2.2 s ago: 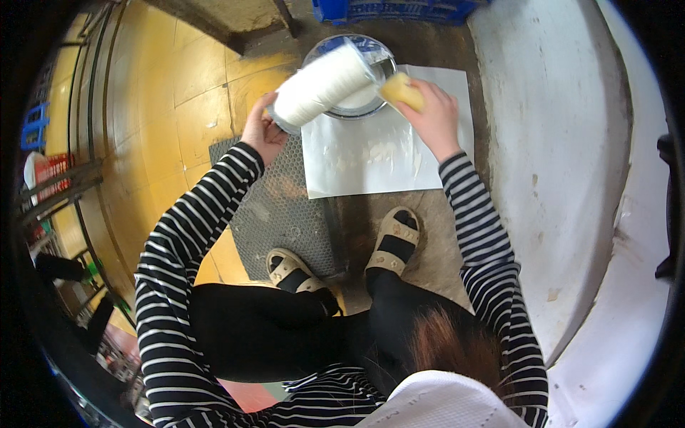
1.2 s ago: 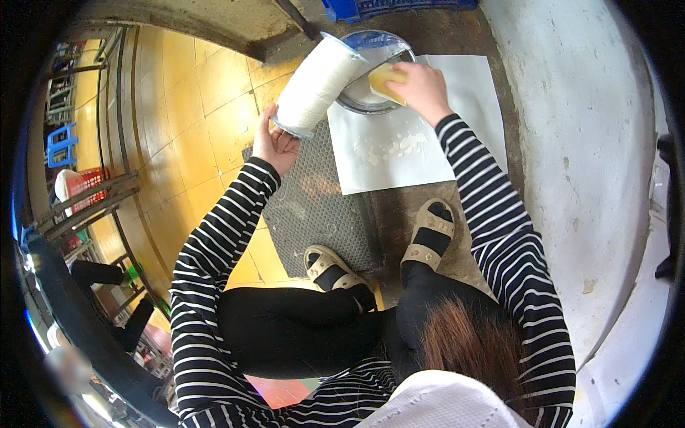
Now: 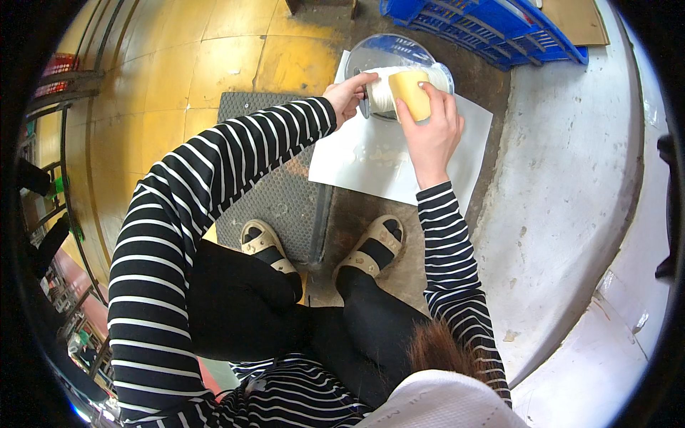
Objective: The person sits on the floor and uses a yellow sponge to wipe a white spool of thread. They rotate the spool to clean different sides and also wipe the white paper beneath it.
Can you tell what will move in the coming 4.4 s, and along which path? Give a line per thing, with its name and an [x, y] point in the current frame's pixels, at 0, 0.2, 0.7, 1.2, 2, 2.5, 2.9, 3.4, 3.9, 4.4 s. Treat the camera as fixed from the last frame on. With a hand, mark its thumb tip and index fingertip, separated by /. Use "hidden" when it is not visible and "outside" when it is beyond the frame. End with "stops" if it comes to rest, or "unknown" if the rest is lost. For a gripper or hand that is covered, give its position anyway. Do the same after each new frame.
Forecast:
yellow sponge: [411, 94] [410, 102] [404, 128] [400, 128] [399, 130] [393, 135] [396, 127] [410, 122] [425, 122] [430, 126]
left hand: [374, 75]/[364, 88] [376, 73]/[367, 89] [361, 63]/[364, 92] [369, 74]/[368, 90] [362, 82]/[361, 99] [360, 86]/[361, 102] [356, 84]/[358, 102] [322, 108]/[327, 119] [251, 261]/[258, 265] [252, 269]/[261, 276]
right hand: [402, 104]/[422, 87] [400, 111]/[421, 93] [393, 138]/[418, 124] [390, 139]/[414, 126] [388, 141]/[409, 128] [385, 149]/[404, 135] [389, 145]/[410, 131] [404, 138]/[423, 125] [417, 130]/[437, 118] [424, 132]/[442, 120]

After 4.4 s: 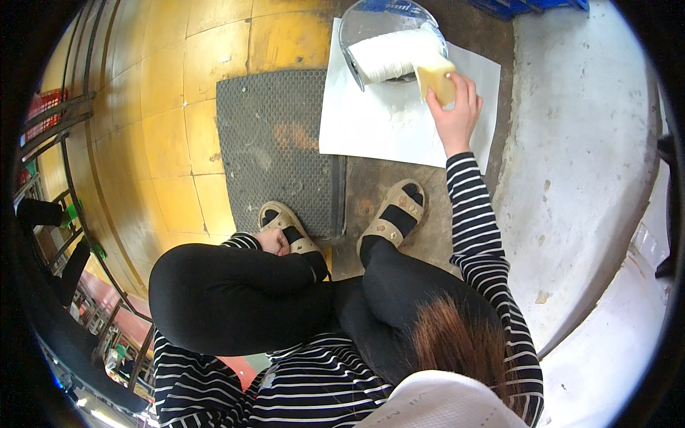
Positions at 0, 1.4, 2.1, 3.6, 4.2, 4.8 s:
yellow sponge: [437, 81] [421, 36] [423, 27] [403, 124] stops
right hand: [431, 88]/[448, 74] [428, 50]/[426, 29] [426, 26]/[431, 12] [408, 136]/[409, 121] [492, 96]/[451, 73] [458, 95]/[459, 78]

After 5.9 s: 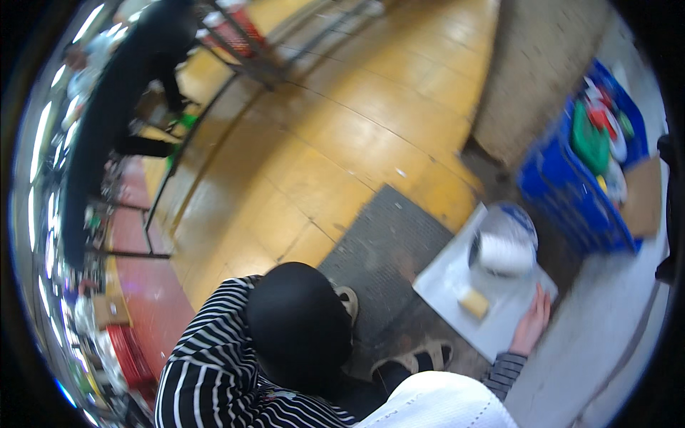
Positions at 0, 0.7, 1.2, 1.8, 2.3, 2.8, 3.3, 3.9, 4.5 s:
left hand: [330, 335]/[332, 337] [314, 323]/[317, 328] stops
right hand: [537, 296]/[540, 288] [537, 292]/[538, 285] [525, 291]/[519, 294] [517, 289]/[518, 290] [519, 288]/[519, 287] [526, 291]/[528, 286] [530, 290]/[539, 279] [528, 293]/[545, 281] [523, 295]/[538, 285]

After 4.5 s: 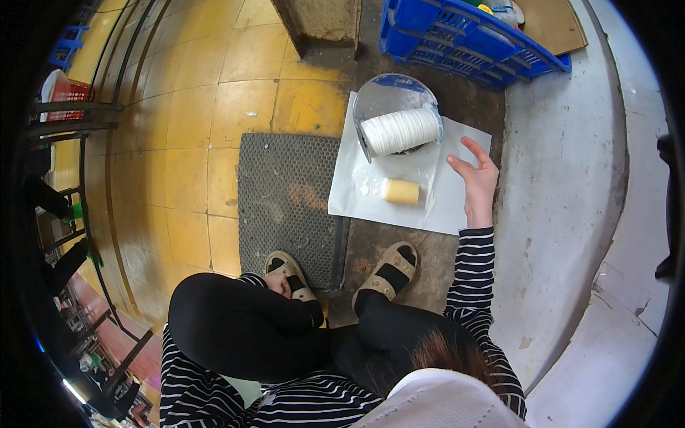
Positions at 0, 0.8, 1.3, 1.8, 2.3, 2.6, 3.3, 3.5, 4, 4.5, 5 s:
yellow sponge: [400, 192] [400, 192] [400, 192] [400, 192] [400, 192] [397, 187] [407, 161] [401, 142] [434, 139] [405, 150] [420, 136]
right hand: [450, 159]/[463, 140] [464, 148]/[462, 139] [453, 152]/[454, 152] [473, 144]/[468, 136] [428, 168]/[430, 155] [401, 199]/[403, 173] [416, 171]/[417, 144] [409, 156]/[407, 132] [440, 151]/[438, 131] [408, 164]/[414, 144] [415, 143]/[430, 126]

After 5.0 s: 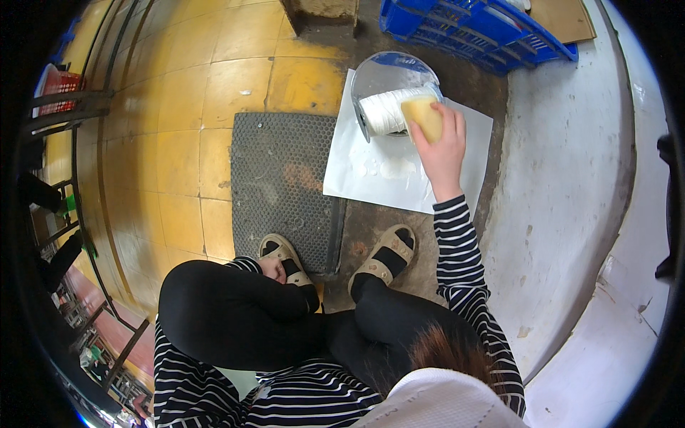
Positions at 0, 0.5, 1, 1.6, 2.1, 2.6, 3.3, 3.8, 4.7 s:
yellow sponge: [423, 118] [416, 136] [419, 145] [411, 94] [419, 134] [416, 142] [425, 112] [391, 84] [404, 71]
right hand: [417, 126]/[433, 108] [407, 144]/[428, 129] [414, 149]/[434, 134] [407, 100]/[420, 83] [411, 142]/[432, 125] [408, 153]/[432, 141] [427, 118]/[432, 98] [388, 74]/[390, 64] [402, 71]/[395, 58]

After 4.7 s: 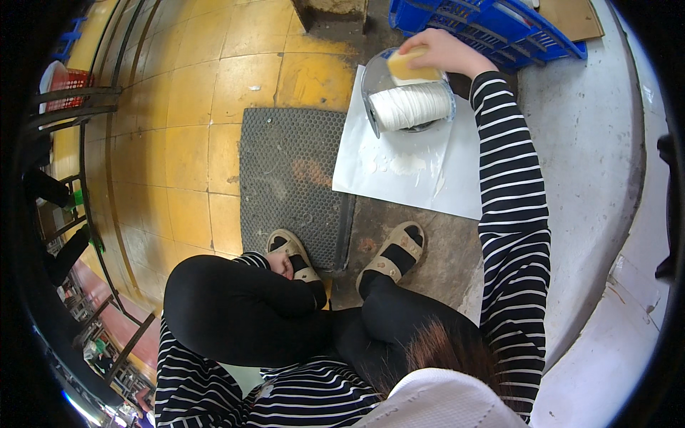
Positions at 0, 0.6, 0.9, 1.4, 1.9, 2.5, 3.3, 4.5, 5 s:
yellow sponge: [414, 66] [413, 70] [405, 106] [414, 142] [408, 147] stops
right hand: [412, 67]/[405, 54] [414, 76]/[405, 61] [410, 122]/[407, 102] [411, 161]/[418, 145] [409, 168]/[408, 159] [408, 169]/[400, 162] [412, 164]/[406, 158] [411, 166]/[410, 158] [398, 165]/[410, 150]

